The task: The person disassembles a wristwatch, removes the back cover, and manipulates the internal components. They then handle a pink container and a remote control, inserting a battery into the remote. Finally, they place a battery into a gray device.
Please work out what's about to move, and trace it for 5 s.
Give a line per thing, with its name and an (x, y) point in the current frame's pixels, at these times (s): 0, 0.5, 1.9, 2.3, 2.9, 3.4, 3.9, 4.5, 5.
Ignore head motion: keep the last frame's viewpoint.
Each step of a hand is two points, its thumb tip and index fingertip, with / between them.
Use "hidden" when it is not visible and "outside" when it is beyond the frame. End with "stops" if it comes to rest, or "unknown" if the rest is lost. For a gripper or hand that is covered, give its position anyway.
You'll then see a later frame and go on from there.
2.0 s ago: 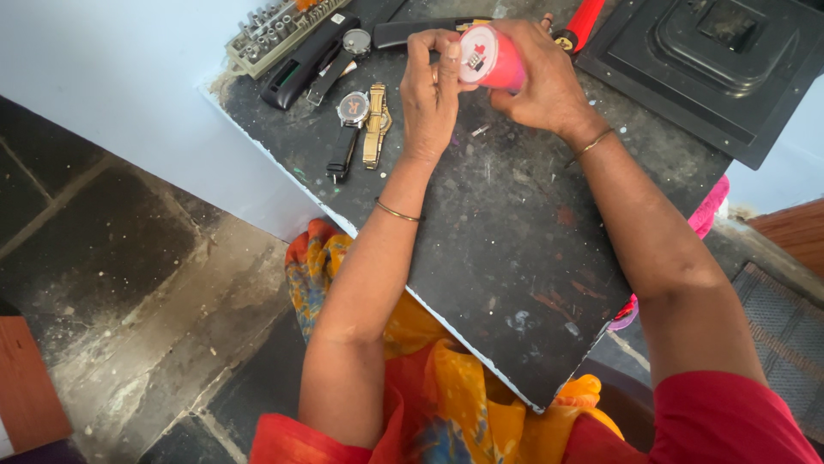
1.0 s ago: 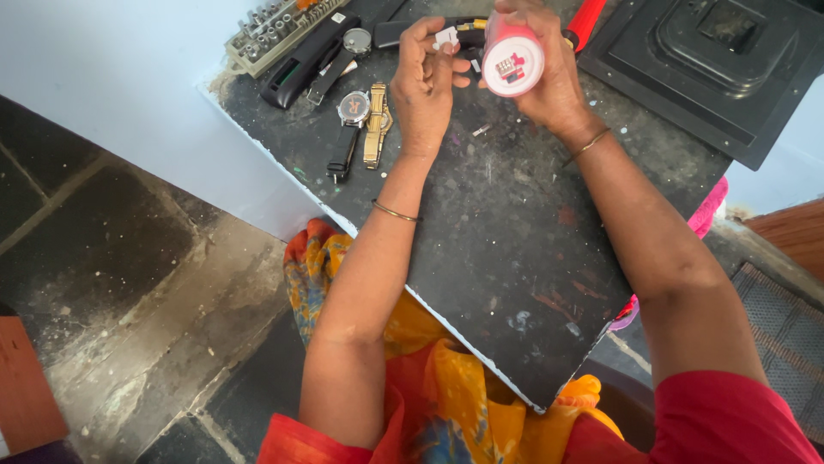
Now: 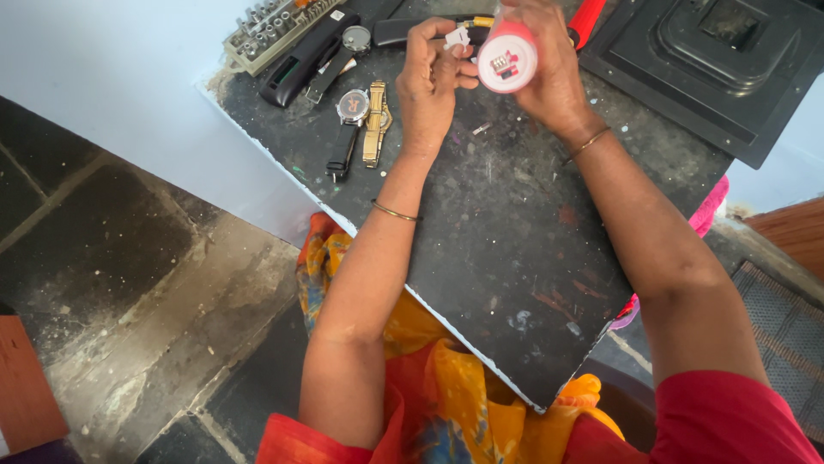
pink cylindrical container: (510, 54) (503, 46) (503, 36) (498, 44) (500, 49) (498, 51) (494, 51) (502, 64) (495, 67)
left hand: (454, 47)/(449, 25) (449, 46)/(462, 35) (496, 83)/(472, 36) (496, 91)/(470, 38) (507, 101)/(492, 60) (500, 103)/(485, 61) (500, 107)/(497, 71) (513, 114)/(506, 79) (504, 111)/(504, 89)
right hand: (494, 63)/(512, 12) (519, 52)/(509, 11) (522, 29)/outside (503, 47)/outside (486, 55)/(516, 16) (519, 35)/(511, 14) (523, 36)/(509, 14) (495, 60)/(505, 9) (502, 58)/(501, 16)

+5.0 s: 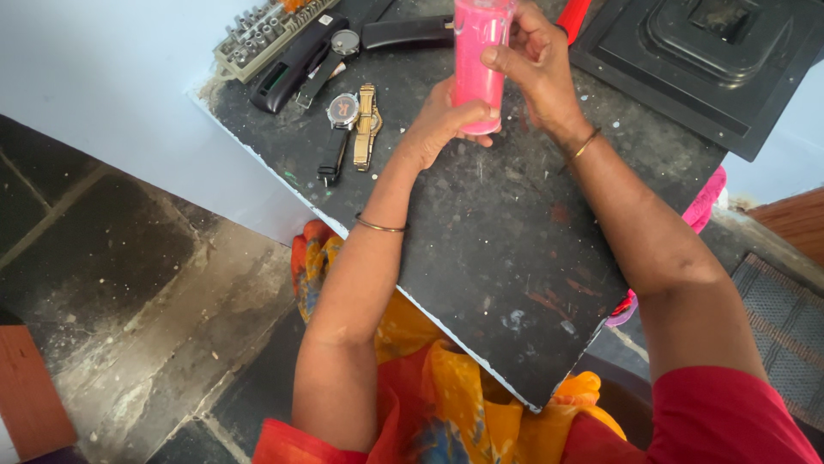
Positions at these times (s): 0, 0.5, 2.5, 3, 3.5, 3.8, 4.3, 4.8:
left hand: (491, 108)/(492, 86) (481, 108)/(500, 91) (416, 57)/(411, 47) (420, 50)/(421, 50) (427, 51)/(428, 53) (432, 54)/(423, 50) (425, 54)/(413, 40) (427, 53)/(416, 43)

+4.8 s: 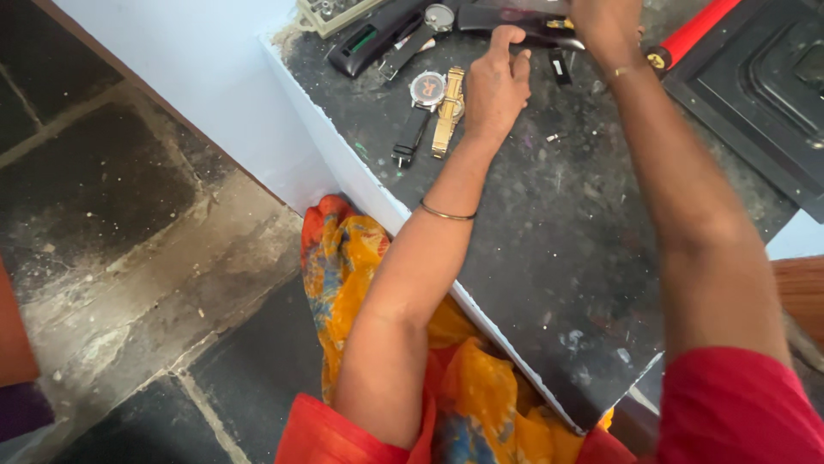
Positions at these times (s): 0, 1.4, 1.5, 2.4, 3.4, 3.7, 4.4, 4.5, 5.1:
left hand: (528, 50)/(520, 36) (544, 80)/(544, 74) (543, 81)/(543, 74) (548, 94)/(546, 87) (527, 83)/(533, 80) stops
right hand: outside (573, 103)/(571, 91) (573, 100)/(570, 89) (583, 94)/(580, 85) (569, 107)/(563, 89) (581, 104)/(573, 98) (576, 106)/(569, 93) (578, 102)/(571, 90) (559, 52)/outside

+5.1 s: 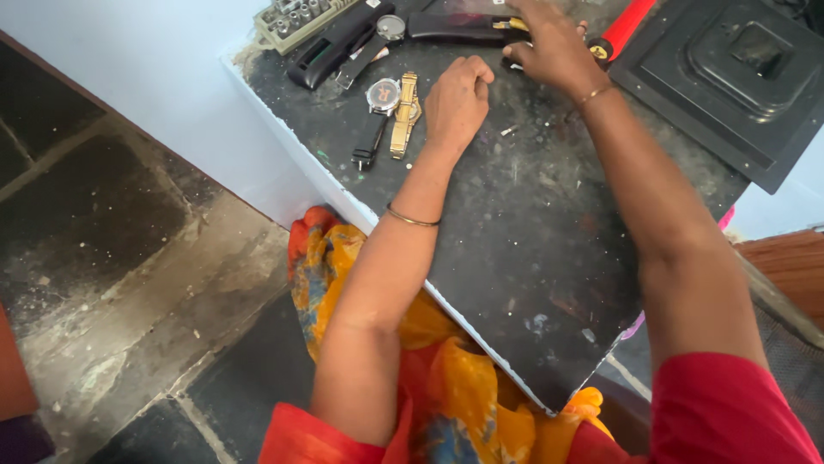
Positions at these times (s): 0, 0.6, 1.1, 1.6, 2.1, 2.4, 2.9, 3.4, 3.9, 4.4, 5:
black remote control: (470, 27) (466, 27) (472, 30) (477, 32) (480, 72) (489, 78) (471, 62) (465, 54) (473, 52) (472, 54) (478, 57)
yellow and white battery: (519, 23) hidden hidden hidden hidden hidden (520, 91) (520, 84) (534, 64) (539, 60) (532, 64)
left hand: (481, 80)/(485, 76) (480, 79)/(482, 77) (480, 79)/(483, 76) (477, 76)/(478, 66) (485, 56)/(493, 73) (495, 68)/(503, 84) (472, 56)/(478, 64) (483, 54)/(476, 54) (492, 60)/(478, 51) (481, 52)/(478, 47) (474, 49)/(479, 58)
right hand: (508, 51)/(510, 1) (493, 49)/(488, 10) (491, 58)/(504, 26) (489, 55)/(507, 31) (491, 90)/(508, 74) (517, 69)/(513, 78) (531, 67)/(527, 73) (521, 92)/(522, 73) (530, 75)/(530, 61) (539, 63)/(549, 30) (544, 57)/(549, 40)

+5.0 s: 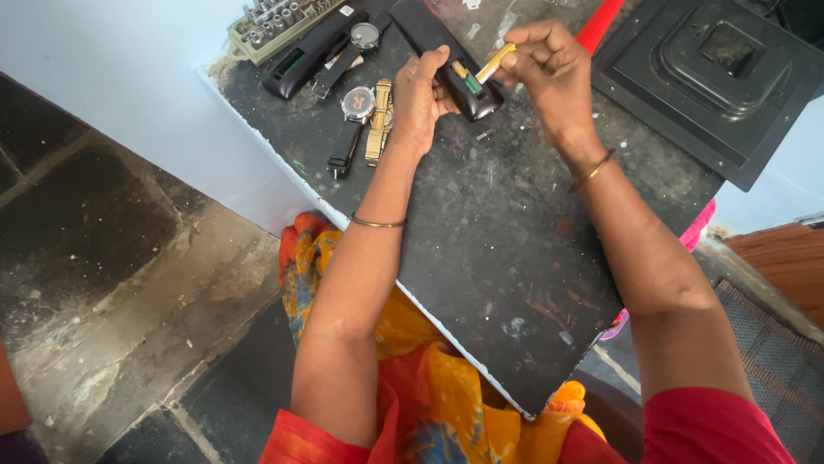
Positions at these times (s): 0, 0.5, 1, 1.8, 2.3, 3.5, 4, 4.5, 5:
black remote control: (445, 57) (439, 54) (427, 54) (425, 55) (436, 58) (440, 56) (441, 55) (435, 55) (421, 52)
yellow and white battery: (496, 62) (477, 77) (451, 78) (448, 87) (453, 86) (454, 83) (457, 84) (451, 82) (439, 80)
left hand: (441, 49)/(448, 58) (439, 48)/(445, 53) (430, 42)/(436, 45) (426, 41)/(433, 37) (437, 48)/(444, 50) (437, 52)/(449, 54) (439, 52)/(450, 53) (431, 49)/(434, 42) (419, 50)/(425, 45)
right hand: (509, 55)/(513, 38) (485, 81)/(487, 65) (474, 104)/(472, 98) (473, 110)/(461, 103) (474, 108)/(461, 100) (472, 97)/(464, 92) (476, 98)/(465, 91) (473, 99)/(456, 92) (466, 111)/(442, 94)

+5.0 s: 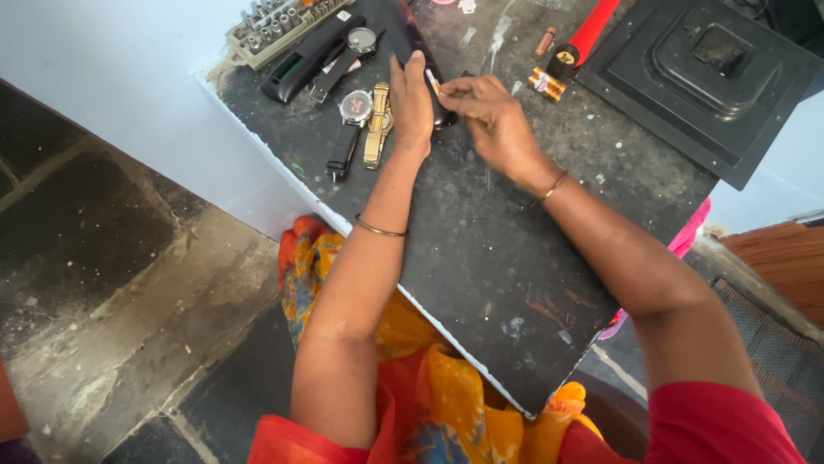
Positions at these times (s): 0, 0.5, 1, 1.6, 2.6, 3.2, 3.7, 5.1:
small black battery cover: hidden (478, 83) (479, 87) (481, 97) (500, 90) (476, 65) (446, 75) (444, 86)
left hand: (414, 55)/(421, 50) (411, 47)/(399, 46) (419, 46)/(433, 51) (416, 44)/(430, 48) (417, 40)/(438, 46) stops
right hand: (462, 115)/(438, 98) (508, 71)/(497, 57) (485, 100)/(476, 69) (483, 100)/(472, 80) (495, 75)/(487, 66) (487, 74)/(486, 56) (469, 97)/(463, 88) (459, 105)/(459, 93)

